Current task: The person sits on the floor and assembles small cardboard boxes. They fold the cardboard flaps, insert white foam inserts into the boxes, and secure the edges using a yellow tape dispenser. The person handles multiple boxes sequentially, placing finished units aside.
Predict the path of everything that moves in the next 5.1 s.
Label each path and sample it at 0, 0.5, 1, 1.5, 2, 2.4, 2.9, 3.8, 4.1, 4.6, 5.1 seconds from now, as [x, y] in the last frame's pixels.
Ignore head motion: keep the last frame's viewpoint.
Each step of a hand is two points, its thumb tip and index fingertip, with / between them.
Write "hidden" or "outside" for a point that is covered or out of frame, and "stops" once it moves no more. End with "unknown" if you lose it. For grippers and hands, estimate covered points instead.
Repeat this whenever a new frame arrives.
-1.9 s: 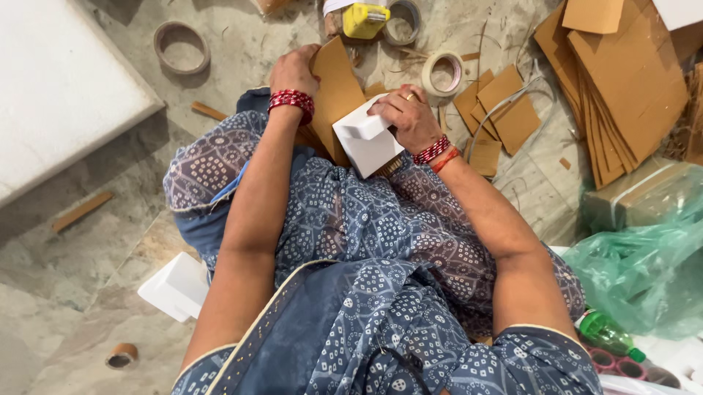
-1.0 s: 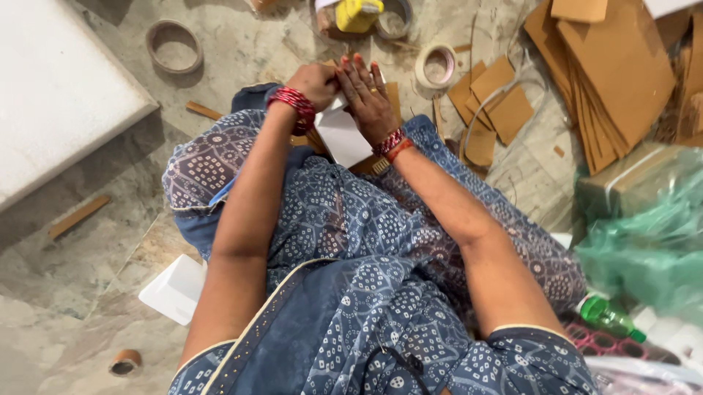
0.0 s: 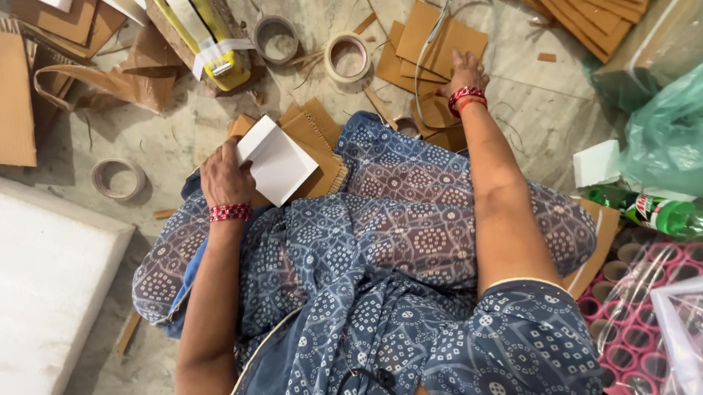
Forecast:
white foam corner piece: [275, 160] [276, 152] [273, 156] [268, 170] [264, 189] [263, 148] [266, 135] [264, 128] [272, 131] [275, 122] [272, 125]
brown cardboard sheet: [439, 42] [427, 55] [473, 42] [294, 126] [295, 137] [293, 149] [290, 162] [295, 157] [301, 160] [301, 152] [298, 157]
left hand: [248, 163]/[238, 137] [250, 156]/[239, 131] [247, 159]/[234, 137] [251, 158]/[243, 138] [250, 160]/[254, 137] [248, 150]/[256, 136] [261, 157]/[249, 131] [253, 149]/[246, 127] [257, 146]/[254, 125] [253, 138]/[255, 126] [256, 136]/[254, 125]
right hand: [438, 93]/[457, 51] [431, 82]/[444, 29] [456, 78]/outside [287, 170]/[300, 100] [306, 155]/[299, 131] [300, 154]/[294, 133] [291, 141]/[293, 111] [273, 127]/[248, 116] [293, 141]/[277, 78] [298, 137]/[282, 90] [282, 129]/[259, 113]

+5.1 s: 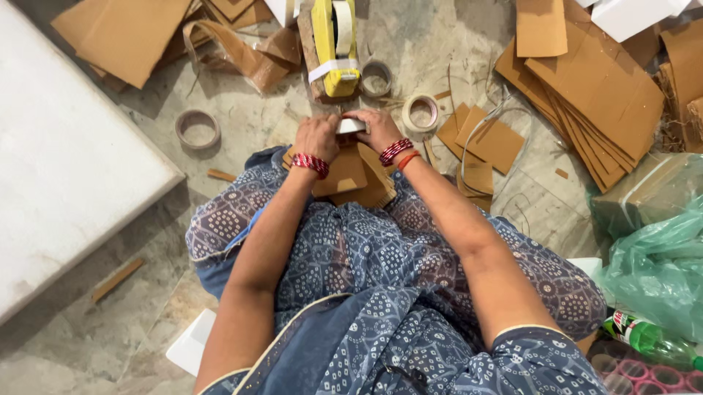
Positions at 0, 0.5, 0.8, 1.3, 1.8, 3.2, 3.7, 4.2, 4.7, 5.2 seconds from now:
white foam corner piece: [350, 127] [351, 120] [353, 121] [352, 128] [349, 128] [353, 130] [364, 127] [366, 123] [365, 127] [358, 128]
brown cardboard sheet: [344, 167] [346, 160] [345, 162] [345, 163] [343, 162] [349, 164] [362, 164] [351, 164] [349, 166] [362, 165]
left hand: [335, 130]/[338, 120] [335, 129]/[341, 111] [337, 130]/[344, 113] [338, 134]/[346, 120] [334, 131]/[340, 121] [336, 141]/[336, 121] [353, 142]/[352, 118] [345, 134]/[349, 112] [351, 142]/[351, 120] [340, 137]/[348, 127]
right hand: [355, 135]/[345, 114] [350, 62]/[353, 68] [366, 141]/[364, 144] [356, 142]/[370, 135] [350, 81]/[348, 86] [386, 144]/[383, 128] [351, 59]/[352, 64] [356, 151]/[355, 152] [347, 149]/[345, 144] [361, 88]/[361, 89]

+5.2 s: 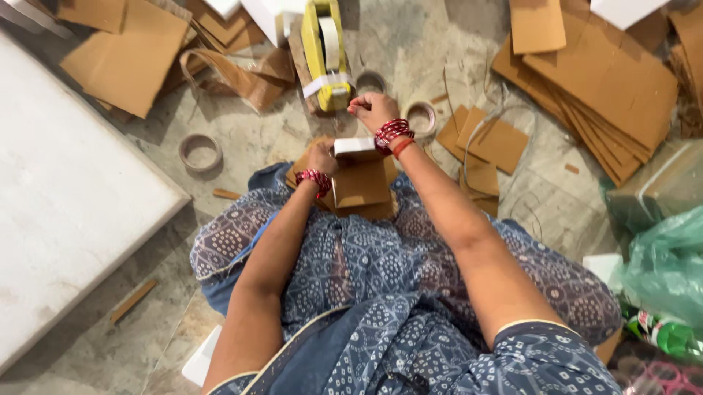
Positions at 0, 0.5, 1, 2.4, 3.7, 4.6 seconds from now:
white foam corner piece: [354, 146] [347, 148] [348, 149] [339, 131] stops
brown cardboard sheet: [360, 181] [356, 183] [359, 182] [333, 171] stops
left hand: [336, 156]/[344, 145] [343, 156]/[345, 147] [337, 159]/[339, 136] [321, 140]/[335, 122] [326, 146]/[334, 133] [328, 144]/[330, 128]
right hand: [351, 108]/[351, 108] [334, 106]/[334, 110] [354, 141]/[359, 138] [335, 77]/[343, 86] [361, 112]/[361, 108] [353, 125]/[345, 115]

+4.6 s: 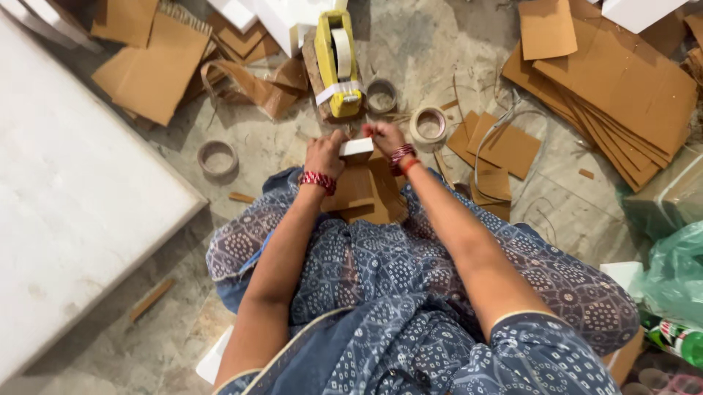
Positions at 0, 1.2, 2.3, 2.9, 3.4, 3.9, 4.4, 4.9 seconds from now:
white foam corner piece: [356, 147] [361, 145] [373, 150] [359, 149] [358, 154] [365, 160] [373, 138] [368, 137]
brown cardboard sheet: [353, 183] [362, 183] [360, 187] [366, 185] [367, 187] [371, 196] [367, 182] [354, 174]
left hand: [342, 156]/[345, 141] [356, 158]/[353, 138] [352, 156]/[351, 139] [351, 161]/[355, 150] [347, 159]/[343, 144] [357, 171]/[356, 155] [349, 161]/[345, 144] [339, 152]/[341, 133]
right hand: [368, 136]/[360, 126] [361, 117]/[362, 116] [364, 178]/[366, 178] [349, 114]/[347, 118] [358, 138]/[365, 141] [357, 171]/[358, 142] [393, 183]/[399, 142] [346, 79]/[353, 88]

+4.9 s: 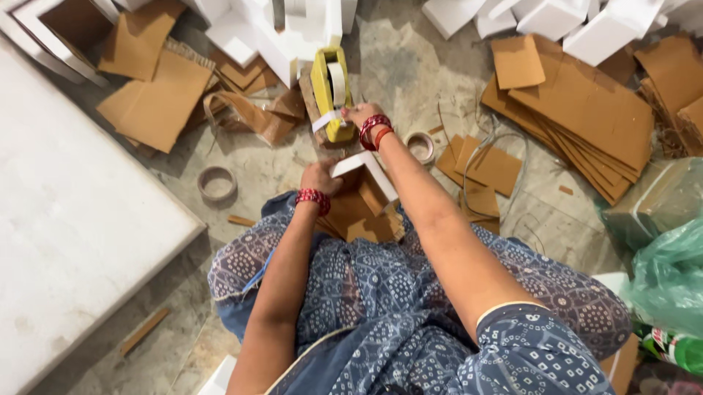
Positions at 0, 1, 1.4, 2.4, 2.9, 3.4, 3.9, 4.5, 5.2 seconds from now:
white foam corner piece: [365, 163] [368, 161] [351, 170] [385, 212] [383, 211] [357, 169] [357, 160] [350, 156] hidden
brown cardboard sheet: [354, 200] [376, 193] [358, 210] [375, 229] [372, 230] [350, 193] [347, 196] [343, 184] hidden
left hand: [337, 179]/[339, 161] [345, 181]/[343, 163] [339, 183]/[344, 164] [364, 214]/[376, 198] [353, 215]/[363, 200] [338, 200]/[326, 180] [339, 192]/[331, 177] [328, 192]/[321, 177] [311, 188]/[304, 178]
right hand: [341, 110]/[347, 118] [348, 195]/[363, 178] [359, 171]/[357, 169] [379, 174]/[389, 167] [401, 173]/[413, 162] [368, 203]/[364, 197] [356, 190]/[346, 185] [399, 199]/[399, 192] [478, 99]/[499, 62]

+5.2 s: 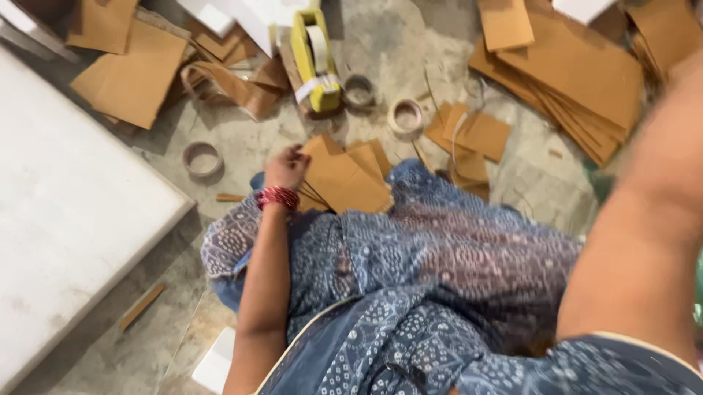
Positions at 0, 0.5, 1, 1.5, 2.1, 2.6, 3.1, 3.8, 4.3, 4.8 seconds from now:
white foam corner piece: hidden outside outside [420, 114] [337, 201] [329, 199] [338, 191] [334, 192] [335, 193] [343, 187]
brown cardboard sheet: [344, 182] [344, 182] [344, 182] [345, 177] [316, 160] [326, 157] [297, 162] [317, 157] [322, 158] [329, 152]
brown cardboard sheet: [477, 132] [477, 132] [477, 132] [477, 132] [477, 132] [477, 132] [477, 132] [477, 132] [477, 132] [512, 152]
grey looped cable: [467, 113] [467, 113] [467, 113] [467, 113] [467, 113] [467, 113] [467, 113] [467, 113] [467, 113] [573, 177]
left hand: [307, 158]/[300, 147] [319, 161]/[312, 144] [318, 158]/[314, 146] [318, 167]/[312, 144] [288, 157]/[289, 136] [306, 158]/[312, 146] [324, 182]/[317, 160] [321, 186]/[322, 159] [320, 188]/[319, 163] [326, 179]/[327, 154]
right hand: [485, 56]/[509, 13] [306, 1]/outside outside [451, 111]/[457, 88] [361, 180]/[345, 181] [346, 171]/[332, 163] [339, 159]/[328, 147] [342, 183]/[339, 152] [437, 146]/[435, 145] [488, 179]/[507, 137]

